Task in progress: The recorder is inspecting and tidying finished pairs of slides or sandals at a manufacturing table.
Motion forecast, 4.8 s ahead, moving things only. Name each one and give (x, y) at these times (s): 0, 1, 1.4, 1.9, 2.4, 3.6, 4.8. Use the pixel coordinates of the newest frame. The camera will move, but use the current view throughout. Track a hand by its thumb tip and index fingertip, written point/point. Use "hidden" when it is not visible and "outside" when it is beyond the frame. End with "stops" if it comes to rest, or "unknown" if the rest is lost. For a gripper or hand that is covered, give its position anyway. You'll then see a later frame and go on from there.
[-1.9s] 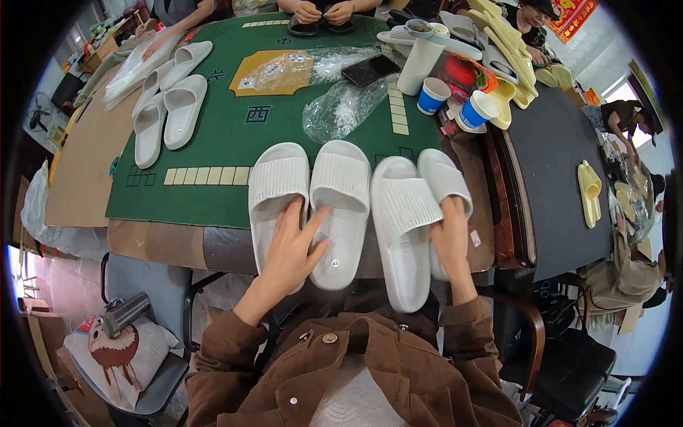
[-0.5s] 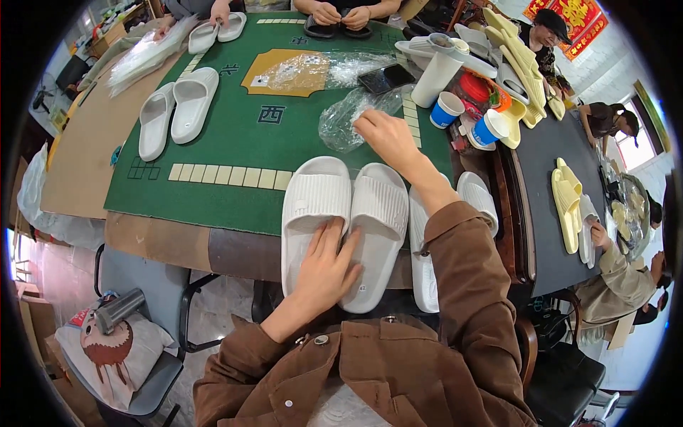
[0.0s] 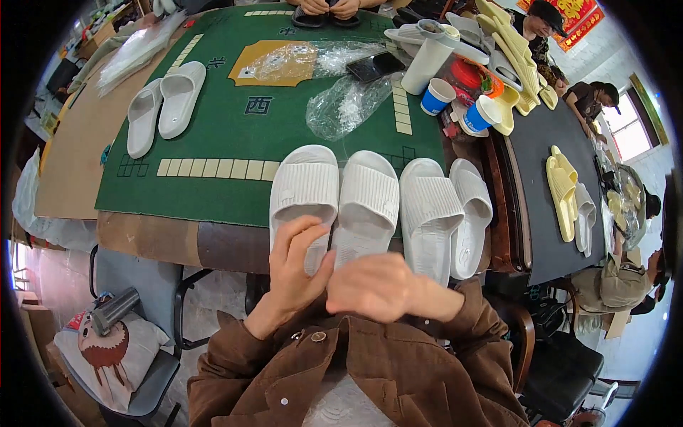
white left-foot slide: (303, 205) (303, 205) (303, 205) (302, 217) (302, 212) (294, 223) (293, 226)
white right-foot slide: (366, 213) (366, 213) (366, 213) (368, 219) (366, 217) (358, 231) (351, 235)
thin clear plastic tie: hidden (349, 267) (345, 280) (333, 254) hidden (305, 158) hidden
left hand: (328, 253)/(329, 228) (197, 279)/(239, 287) (195, 241)/(229, 224) (316, 260)/(307, 240) (330, 245)/(318, 211) (341, 256)/(321, 229) (342, 240)/(320, 225)
right hand: (330, 299)/(335, 289) (427, 236)/(419, 234) (398, 243)/(389, 245) (344, 248)/(355, 213) (330, 209)/(345, 221) (319, 220)/(330, 224) (481, 115)/(476, 109)

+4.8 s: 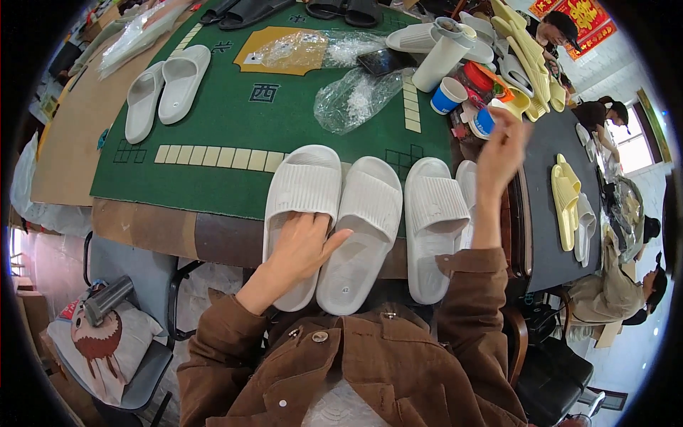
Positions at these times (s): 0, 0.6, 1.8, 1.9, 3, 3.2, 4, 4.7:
white left-foot slide: (300, 219) (303, 218) (128, 124) (134, 121) stops
white right-foot slide: (362, 233) (368, 230) (167, 103) (173, 102) stops
white left-foot slide: (433, 226) (433, 226) (430, 226) (432, 226) (346, 220) (352, 216) stops
white right-foot slide: (466, 203) (466, 203) (476, 214) (477, 216) (402, 216) stops
left hand: (349, 236)/(326, 219) (347, 284)/(344, 237) (155, 114)/(151, 99) (154, 115)/(152, 100) (341, 222)/(352, 181) (353, 236)/(364, 192) (411, 300)/(418, 302) (360, 242)/(368, 218)
right hand: (500, 120)/(495, 113) (484, 224)/(487, 215) (457, 233)/(465, 209) (457, 234)/(464, 209) (387, 233)/(391, 213) (419, 255)/(407, 239) (455, 287)/(448, 271) (481, 309)/(476, 305)

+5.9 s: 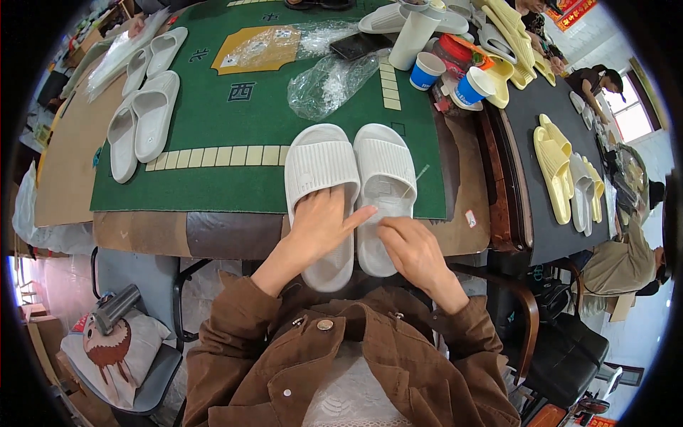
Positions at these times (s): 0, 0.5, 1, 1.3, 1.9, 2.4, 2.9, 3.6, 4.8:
thin clear plastic tie: (411, 184) (381, 222) (384, 212) (409, 201) hidden hidden hidden hidden (348, 125)
left hand: (370, 211)/(337, 183) (373, 208)/(336, 202) (370, 210)/(338, 198) (375, 189)/(342, 179) (371, 203)/(338, 200) (365, 202)/(338, 191) (368, 187)/(347, 193) (368, 181)/(346, 193) (354, 221)/(345, 186)
right hand: (389, 243)/(383, 233) (372, 266)/(371, 263) (389, 245)/(388, 238) (366, 242)/(367, 239) (380, 227)/(376, 224) (382, 216)/(373, 200) (366, 240)/(342, 233) (339, 289)/(348, 279) (379, 214)/(366, 202)

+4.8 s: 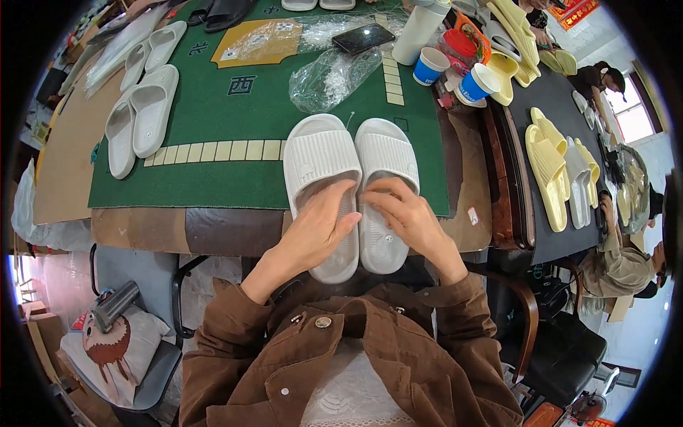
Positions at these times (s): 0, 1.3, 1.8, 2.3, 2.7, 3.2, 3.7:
white left-foot slide: (323, 190) (322, 189) (325, 190) (325, 191) (323, 192) (323, 208) (323, 208)
thin clear plastic tie: (351, 120) (412, 132) (374, 113) (350, 123) (348, 121) (358, 106) (348, 113)
left hand: (357, 217)/(348, 182) (372, 241)/(369, 194) (374, 243)/(369, 194) (376, 243)/(366, 193) (372, 241)/(367, 197) (356, 120)/(352, 113) (344, 114)/(346, 118)
right hand: (381, 210)/(368, 198) (424, 153)/(421, 145) (383, 110)/(383, 107) (346, 117)/(354, 119) (346, 113)/(351, 114) (360, 110)/(358, 111) (368, 110)/(372, 93)

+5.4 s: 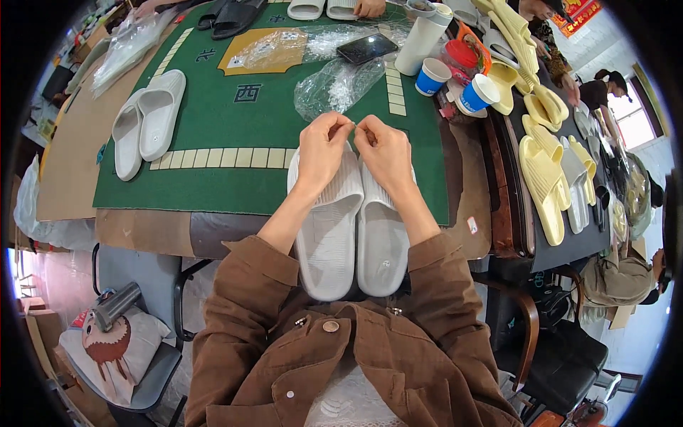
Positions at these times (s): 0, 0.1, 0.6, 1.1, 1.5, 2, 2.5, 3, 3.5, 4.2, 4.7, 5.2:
white left-foot slide: (326, 218) (326, 218) (326, 218) (326, 218) (326, 218) (326, 218) (326, 218) (326, 218) (312, 215) (129, 205) (134, 126) (135, 126)
white right-foot slide: (383, 219) (383, 219) (383, 219) (383, 219) (383, 219) (383, 219) (383, 219) (383, 219) (373, 219) (168, 189) (170, 108) (168, 110)
yellow left-foot slide: (543, 189) (543, 189) (543, 189) (543, 189) (543, 189) (536, 180) (468, 215) (424, 217) (424, 220) (413, 220) (355, 219) (322, 201)
yellow right-foot slide: (545, 144) (545, 144) (545, 144) (545, 144) (545, 144) (545, 146) (477, 154) (447, 181) (447, 179) (442, 178) (400, 173) (378, 183)
thin clear plastic tie: (354, 126) (354, 127) (354, 125) (350, 126) (360, 131) (365, 135) (365, 138) (358, 135) (358, 135) hidden hidden hidden
left hand: (347, 127)/(346, 127) (347, 127)/(345, 127) (348, 126)/(347, 127) (349, 127)/(347, 129) (338, 119)/(340, 121) (344, 129)/(352, 128) (349, 133)/(355, 132) (369, 247)/(383, 205) (364, 260)/(353, 217) (173, 197)/(146, 190) (168, 112)/(155, 108) (204, 122)/(196, 103)
right hand: (358, 132)/(362, 131) (358, 131)/(362, 130) (358, 130)/(359, 128) (357, 133)/(359, 124) (525, 164)/(527, 151) (546, 165)/(548, 153) (479, 187)/(483, 174) (434, 207)/(440, 188) (439, 207)/(441, 181) (444, 211)/(437, 181) (387, 207)/(374, 176) (359, 203)/(355, 174)

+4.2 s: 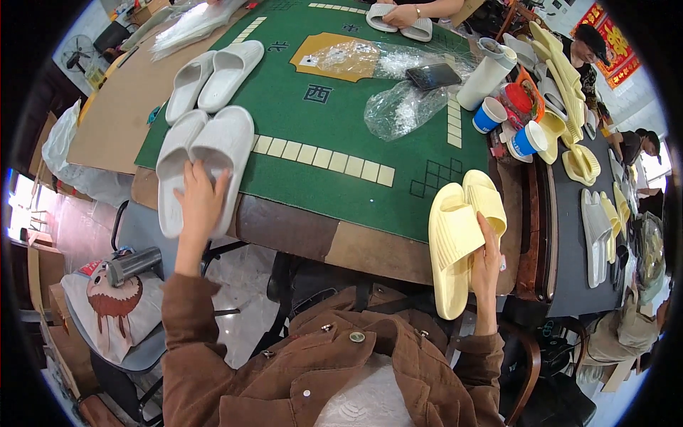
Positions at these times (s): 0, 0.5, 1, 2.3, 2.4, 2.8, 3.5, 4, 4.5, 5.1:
white left-foot slide: (178, 171) (196, 97) (205, 95) stops
white right-foot slide: (223, 165) (236, 89) (242, 89) stops
yellow left-foot slide: (452, 248) (404, 235) (380, 211) stops
yellow right-foot slide: (487, 213) (453, 202) (430, 218) stops
thin clear plastic tie: hidden hidden (384, 213) (403, 231) (404, 232) (405, 231) (401, 238) (404, 236) (406, 235) (409, 228)
thin clear plastic tie: hidden hidden hidden hidden hidden hidden hidden (398, 119) (408, 116) (448, 295)
left hand: (225, 175)/(198, 160) (233, 92)/(219, 85) (272, 111)/(266, 91) (396, 239)/(397, 233) (397, 239)/(398, 233) (392, 239)/(391, 235) (392, 243)/(391, 239) (393, 246)/(391, 239) (394, 245)/(392, 240) (405, 279)/(416, 269)
right hand: (480, 245)/(480, 216) (432, 230)/(427, 199) (411, 221)/(411, 194) (407, 241)/(409, 235) (408, 241)/(409, 235) (426, 236)/(426, 231) (401, 123)/(399, 118) (401, 122)/(402, 122) (412, 123)/(415, 119) (516, 332)/(521, 322)

